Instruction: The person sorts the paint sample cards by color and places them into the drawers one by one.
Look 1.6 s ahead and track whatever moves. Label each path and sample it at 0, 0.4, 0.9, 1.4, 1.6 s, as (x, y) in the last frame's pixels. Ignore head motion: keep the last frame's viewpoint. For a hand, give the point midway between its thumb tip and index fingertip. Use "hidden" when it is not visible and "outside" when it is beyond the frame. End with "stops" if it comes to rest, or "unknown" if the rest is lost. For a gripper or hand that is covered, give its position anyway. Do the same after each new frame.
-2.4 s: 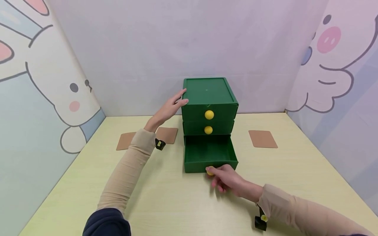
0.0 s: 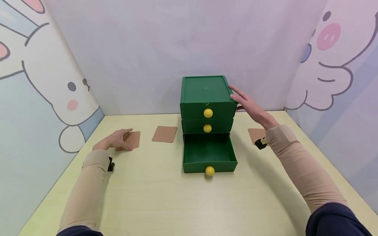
brown square card: (130, 140) (132, 140) (146, 141) (161, 143) (166, 146)
left hand: (130, 140) (133, 140) (147, 140) (168, 142) (174, 145)

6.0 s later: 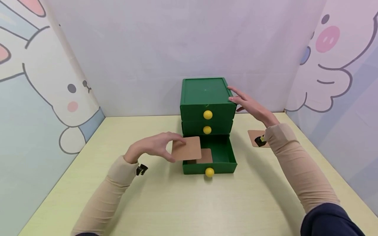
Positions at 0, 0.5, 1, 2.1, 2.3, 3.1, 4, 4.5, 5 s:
brown square card: (187, 149) (202, 149) (212, 150) (214, 155) stops
brown square card: (259, 138) (259, 138) (259, 138) (259, 138) (259, 138) (261, 138) (258, 139) (251, 142) (241, 146)
left hand: (180, 154) (197, 155) (207, 157) (188, 95) (181, 88) (185, 94) stops

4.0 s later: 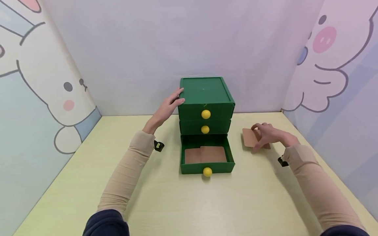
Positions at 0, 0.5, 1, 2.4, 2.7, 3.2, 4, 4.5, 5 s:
brown square card: (255, 139) (249, 141) (238, 146) (213, 147) (209, 151) stops
green drawer with yellow knob: (207, 157) (207, 157) (207, 157) (207, 157) (207, 157) (207, 158) (206, 156) (206, 152) (206, 148)
right hand: (255, 140) (248, 143) (237, 148) (213, 150) (213, 153) (211, 179) (204, 176) (204, 171) (205, 166)

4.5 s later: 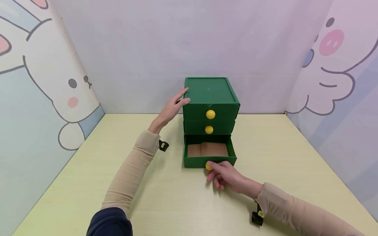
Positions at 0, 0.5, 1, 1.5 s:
green drawer with yellow knob: (209, 152) (210, 148) (209, 144) (208, 141)
right hand: (207, 172) (208, 166) (207, 159) (206, 154)

